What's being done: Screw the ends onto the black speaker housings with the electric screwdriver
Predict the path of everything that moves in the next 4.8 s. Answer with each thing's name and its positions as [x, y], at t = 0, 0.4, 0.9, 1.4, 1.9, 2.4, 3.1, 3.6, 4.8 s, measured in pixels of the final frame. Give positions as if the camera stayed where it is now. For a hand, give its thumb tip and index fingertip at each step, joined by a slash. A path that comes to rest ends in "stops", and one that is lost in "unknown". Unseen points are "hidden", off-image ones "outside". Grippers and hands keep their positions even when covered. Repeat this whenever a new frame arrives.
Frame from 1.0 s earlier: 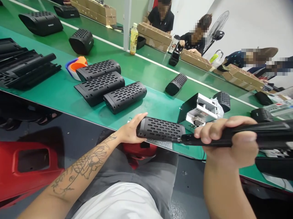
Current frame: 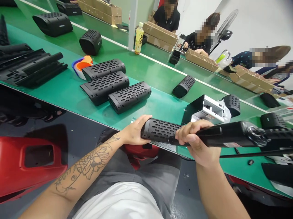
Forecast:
black electric screwdriver: [220, 135] [253, 114] [253, 138] [198, 122] [193, 126] [257, 113] [271, 148] [242, 145] [266, 127]
black perforated speaker housing: [163, 131] [168, 132] [167, 132] [161, 130] [158, 130] [166, 139] [164, 130] stops
left hand: [149, 141]/[153, 116] [152, 141]/[156, 117] [152, 142]/[156, 118] [154, 144]/[157, 118] [154, 143]/[156, 119] [159, 176]/[173, 173] [162, 142]/[172, 122] [163, 142]/[173, 122] [164, 125]/[157, 121]
right hand: [186, 135]/[191, 137] [235, 104]/[236, 110] [273, 138]/[238, 126] [172, 123]/[174, 122] [159, 131]/[165, 131] [246, 100]/[240, 109] [258, 144]/[241, 138] [215, 141]/[216, 142] [244, 114]/[242, 122]

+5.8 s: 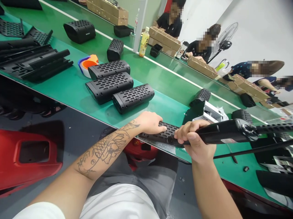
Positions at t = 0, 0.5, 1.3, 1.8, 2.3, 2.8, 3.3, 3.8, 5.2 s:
black electric screwdriver: [214, 133] [258, 122] [232, 135] [192, 125] [194, 129] [247, 122] [271, 142] outside [233, 136]
black perforated speaker housing: [163, 133] [167, 134] [161, 132] [153, 131] [154, 130] [176, 103] [182, 84] [189, 89] [189, 89]
black perforated speaker housing: [134, 98] [134, 98] [134, 98] [134, 98] [134, 98] [134, 98] [134, 98] [155, 111] [167, 129]
left hand: [167, 128]/[160, 124] [167, 127]/[160, 124] [160, 129]/[162, 122] [160, 131]/[162, 127] [160, 128]/[162, 123] [164, 116]/[160, 99] [170, 98]/[169, 84] [153, 122]/[163, 103] [161, 139]/[176, 125]
right hand: [186, 132]/[190, 135] [242, 110]/[243, 116] [206, 137]/[201, 127] [162, 128]/[170, 126] [167, 134]/[171, 130] [235, 113]/[233, 118] [254, 133]/[249, 134] outside/[277, 152] [216, 135]/[211, 133]

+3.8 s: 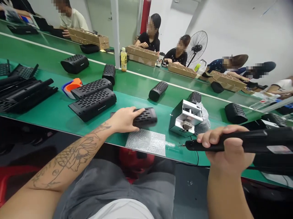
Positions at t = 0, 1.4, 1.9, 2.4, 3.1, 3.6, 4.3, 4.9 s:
black electric screwdriver: [243, 142] [193, 128] [213, 116] [193, 128] [171, 122] [170, 125] [210, 116] [152, 122]
black perforated speaker housing: [136, 118] [151, 132] [150, 134] [149, 134] [145, 135] [145, 136] [150, 135] [141, 139]
left hand: [138, 129]/[144, 109] [149, 143]/[161, 127] [154, 128]/[154, 120] [152, 126]/[150, 127] [153, 127]/[150, 129] [153, 127]/[151, 129] [153, 128]/[150, 129] [150, 136]/[149, 135]
right hand: [233, 140]/[223, 133] [179, 130]/[180, 129] [203, 108]/[203, 114] [184, 126]/[180, 124] [153, 126]/[160, 124] [151, 133]/[157, 130] [203, 108]/[201, 116] [140, 128]/[143, 122]

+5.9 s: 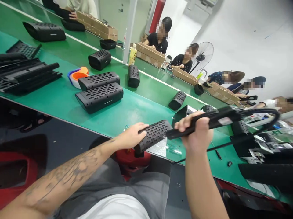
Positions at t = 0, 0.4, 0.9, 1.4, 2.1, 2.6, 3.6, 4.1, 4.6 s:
black electric screwdriver: [206, 122] [218, 123] [249, 146] [218, 142] [210, 140] [213, 141] [204, 133] [191, 130] [216, 127]
black perforated speaker housing: [152, 135] [161, 145] [160, 137] [160, 136] [159, 137] [159, 136] [156, 136] [154, 137] [157, 136]
left hand: [145, 132]/[149, 127] [149, 170]/[163, 156] [154, 147]/[163, 128] [154, 147]/[162, 128] [154, 147]/[162, 128] [155, 147]/[162, 127] [160, 130]/[150, 130] stops
right hand: [201, 116]/[190, 118] [211, 114]/[208, 120] [244, 141]/[230, 136] [205, 137]/[202, 137] [192, 139]/[194, 140] [200, 138]/[198, 138] [193, 133]/[189, 129] [171, 131]/[175, 132] [201, 119]/[198, 122]

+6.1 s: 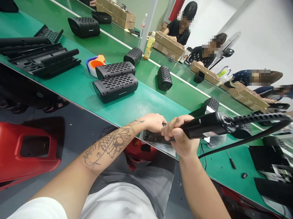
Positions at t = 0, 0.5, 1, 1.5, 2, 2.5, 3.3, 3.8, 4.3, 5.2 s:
black electric screwdriver: [199, 127] [221, 127] [244, 130] [265, 146] [266, 151] [289, 176] [249, 159] [273, 158] [268, 136] [248, 150]
black perforated speaker housing: [158, 136] [162, 134] [183, 107] [197, 93] [203, 99] stops
black perforated speaker housing: [164, 78] [164, 78] [164, 78] [164, 78] [188, 84] [174, 144] [172, 139] [175, 137] [178, 136] [172, 136]
left hand: [164, 134]/[164, 133] [163, 129]/[162, 126] [172, 120]/[170, 102] [187, 95]/[183, 84] [163, 95]/[161, 82] [141, 144]/[156, 134] [142, 145]/[156, 133] [144, 143]/[159, 130] [147, 142]/[158, 119] [150, 142]/[157, 120]
right hand: [171, 130]/[176, 128] [207, 130]/[199, 125] [235, 119]/[232, 126] [259, 141]/[248, 140] [260, 145]/[247, 141] [289, 172]/[258, 159] [224, 154]/[220, 153] [265, 148]/[249, 144] [252, 121]/[240, 128] [236, 147]/[221, 140]

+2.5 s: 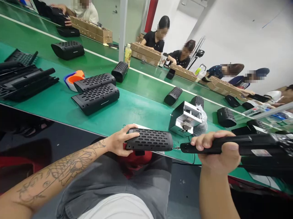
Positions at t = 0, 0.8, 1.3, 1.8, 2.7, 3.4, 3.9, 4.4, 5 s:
black electric screwdriver: [233, 146] [208, 139] [226, 135] [224, 118] [200, 132] [184, 130] [204, 123] [214, 119] [164, 122]
black perforated speaker housing: [149, 141] [149, 140] [151, 139] [152, 137] [152, 136] [152, 136] [153, 136] [153, 135] [151, 134]
left hand: [130, 149]/[140, 135] [131, 149]/[141, 135] [132, 148]/[142, 132] [136, 146]/[141, 122] [138, 145]/[141, 122] [139, 146]/[142, 124] [139, 147]/[141, 124] [140, 146]/[141, 123] [142, 147]/[143, 124]
right hand: [231, 142]/[215, 138] [190, 140]/[191, 140] [219, 128]/[211, 128] [211, 108]/[207, 115] [190, 131]/[184, 129] [167, 133]/[171, 132] [193, 117]/[191, 119] [203, 111]/[204, 119] [146, 123]/[154, 121]

